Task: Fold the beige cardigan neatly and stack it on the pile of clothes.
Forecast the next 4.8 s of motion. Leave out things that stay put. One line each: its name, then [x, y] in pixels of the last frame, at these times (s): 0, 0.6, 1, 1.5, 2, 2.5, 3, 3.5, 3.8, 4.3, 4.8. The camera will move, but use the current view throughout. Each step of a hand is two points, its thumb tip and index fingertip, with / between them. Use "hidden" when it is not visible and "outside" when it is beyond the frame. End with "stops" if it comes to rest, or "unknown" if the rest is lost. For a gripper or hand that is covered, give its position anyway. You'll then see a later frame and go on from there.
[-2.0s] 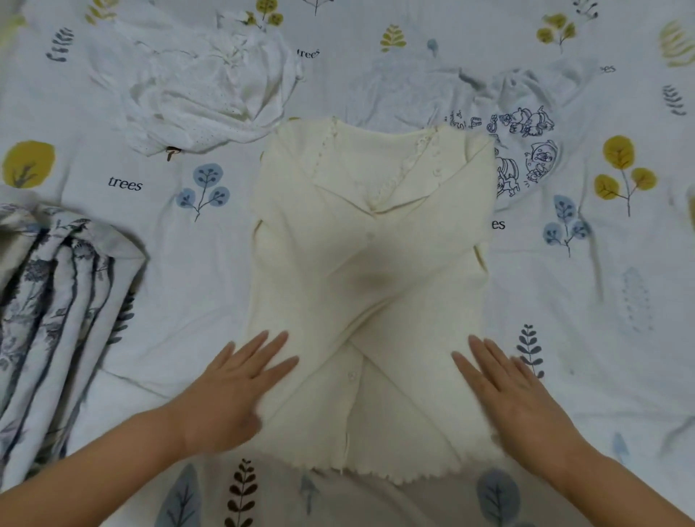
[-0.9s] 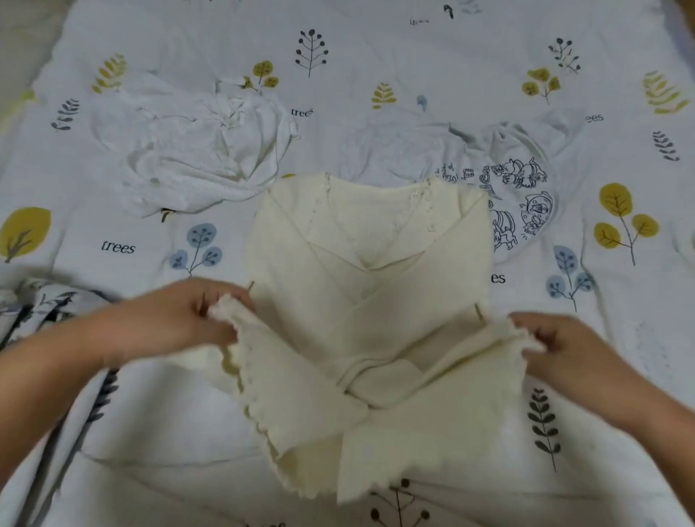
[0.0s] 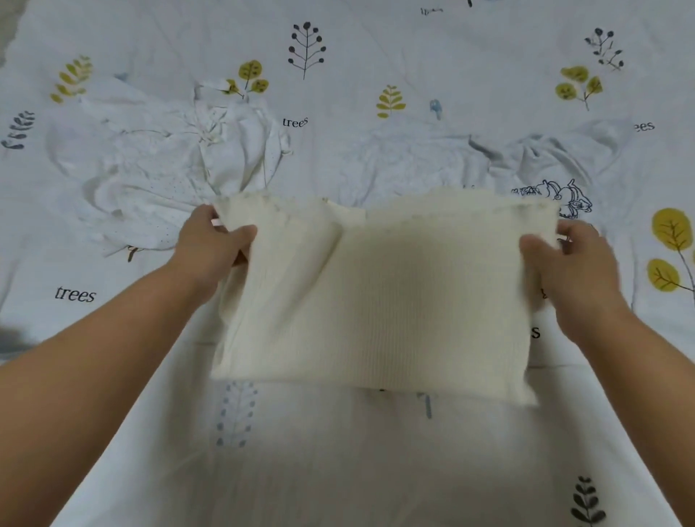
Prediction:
beige cardigan: [380, 299] [376, 316] [360, 440] [360, 437] [356, 425] [361, 424] [359, 427] [284, 453] [279, 431] [277, 402] [279, 419]
left hand: [252, 225]/[238, 215] [225, 298]/[228, 319] [210, 440]/[197, 430] [179, 345]/[181, 365] [296, 407]/[282, 363] [357, 498]/[346, 440] [370, 501]/[363, 443] [249, 393]/[289, 385] [249, 440]/[252, 390] [245, 448]/[231, 389] [248, 439]/[188, 373]
right hand: [521, 235]/[528, 222] [514, 322]/[514, 347] [497, 467]/[507, 446] [554, 388]/[549, 396] [394, 418]/[412, 367] outside/[393, 475] [490, 493]/[496, 485] outside/[269, 452] [256, 496]/[261, 435] [243, 477]/[306, 410] [266, 466]/[318, 399]

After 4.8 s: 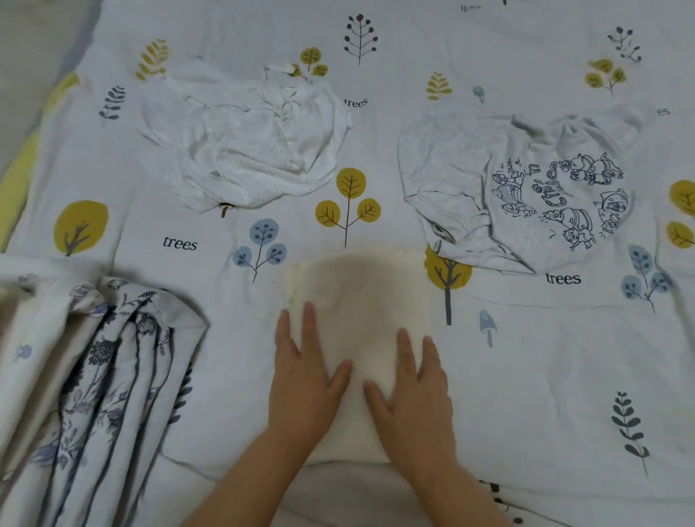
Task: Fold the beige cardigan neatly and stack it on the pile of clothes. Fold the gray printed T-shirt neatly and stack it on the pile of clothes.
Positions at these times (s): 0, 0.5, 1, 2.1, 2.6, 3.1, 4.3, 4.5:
beige cardigan: [356, 353] [356, 372] [368, 421] outside outside outside outside outside
left hand: [348, 355]/[301, 299] [345, 365]/[333, 335] [334, 479]/[278, 354] unknown
right hand: [366, 376]/[405, 324] [375, 373]/[402, 345] [431, 489]/[500, 432] unknown

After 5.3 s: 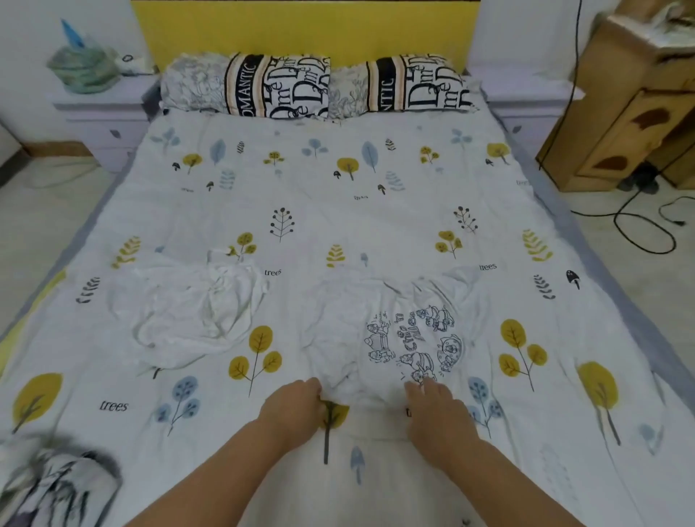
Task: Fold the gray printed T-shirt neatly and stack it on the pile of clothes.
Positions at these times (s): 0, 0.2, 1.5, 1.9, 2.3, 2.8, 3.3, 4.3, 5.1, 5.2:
gray printed T-shirt: [391, 337] [386, 337] [340, 327] [287, 340] [265, 341] [282, 377] [319, 447] [284, 458] hidden hidden
left hand: [319, 397]/[315, 390] [328, 376]/[320, 372] [260, 189]/[321, 188] outside unknown
right hand: [417, 408]/[406, 377] [373, 381]/[385, 340] [338, 211]/[340, 211] unknown

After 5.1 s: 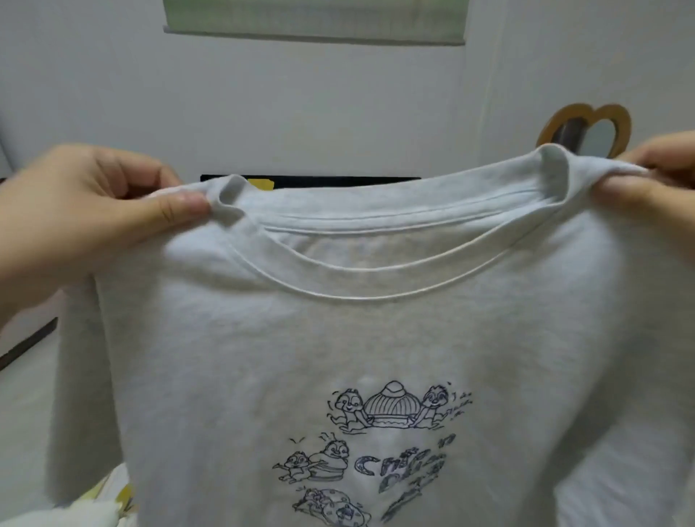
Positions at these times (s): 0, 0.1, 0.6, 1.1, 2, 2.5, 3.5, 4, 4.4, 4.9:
gray printed T-shirt: [380, 402] [384, 399] [362, 490] [357, 480] [359, 519] outside outside [382, 522] outside [364, 526]
left hand: [195, 197]/[189, 220] [236, 198]/[220, 218] [307, 417]/[292, 423] [303, 415]/[304, 420] [307, 443]/[303, 433] [358, 497]/[356, 469] [360, 469]/[353, 459] [398, 433]/[404, 418] [401, 473]/[398, 449] [324, 471]/[322, 456]
right hand: [577, 167]/[567, 195] [553, 169]/[544, 190] [423, 407]/[427, 414] [395, 404]/[400, 414] [410, 440]/[428, 433] [441, 470]/[449, 472] [405, 486]/[420, 475] [430, 480]/[428, 468] [403, 486]/[410, 461] [370, 479]/[371, 469]

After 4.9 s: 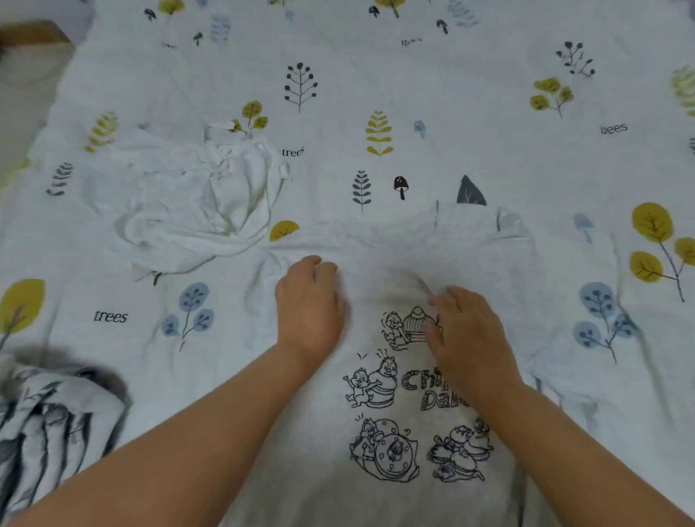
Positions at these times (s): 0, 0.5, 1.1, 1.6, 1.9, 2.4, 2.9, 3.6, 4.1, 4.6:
gray printed T-shirt: [407, 391] [373, 401] [398, 397] [409, 397] [405, 392] [390, 388] [403, 391] [407, 350] [407, 345] [409, 351]
left hand: [330, 292]/[328, 264] [203, 269]/[201, 283] [316, 276]/[328, 298] [318, 399]/[330, 369] [320, 373]/[301, 380] [248, 357]/[244, 373] [291, 264]/[275, 265] [276, 190]/[260, 188] [357, 265]/[341, 233] [365, 280]/[343, 242]
right hand: [425, 315]/[428, 292] [348, 329]/[344, 312] [367, 300]/[358, 312] [392, 331]/[384, 305] [368, 278]/[373, 269] [305, 230]/[310, 235] [516, 257]/[545, 239] [537, 202]/[562, 198] [570, 272]/[556, 266] [479, 280]/[498, 242]

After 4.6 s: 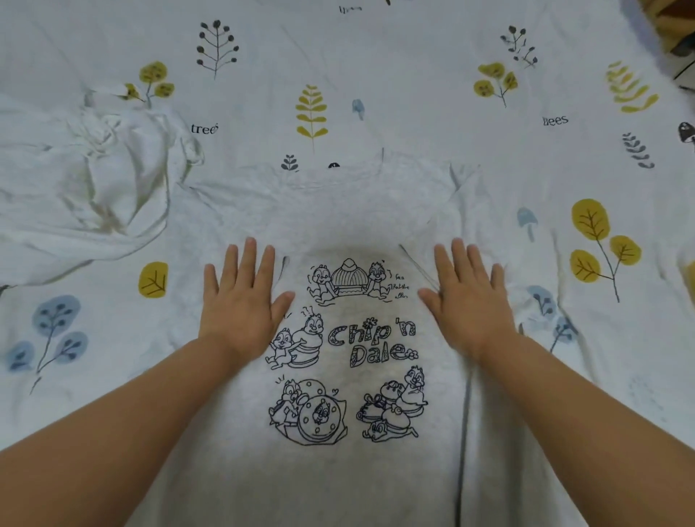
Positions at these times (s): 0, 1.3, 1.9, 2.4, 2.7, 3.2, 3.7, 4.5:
gray printed T-shirt: [342, 369] [364, 483] [369, 515] [377, 486] [358, 337] [350, 250] [348, 265] [337, 454]
left hand: [289, 288]/[264, 241] outside outside outside [116, 299]/[109, 313] [78, 150]/[86, 148] [264, 373]/[257, 305] outside/[215, 517]
right hand: [420, 284]/[441, 241] outside outside outside [572, 283]/[586, 301] [572, 142]/[579, 134] [425, 325]/[437, 273] outside/[444, 461]

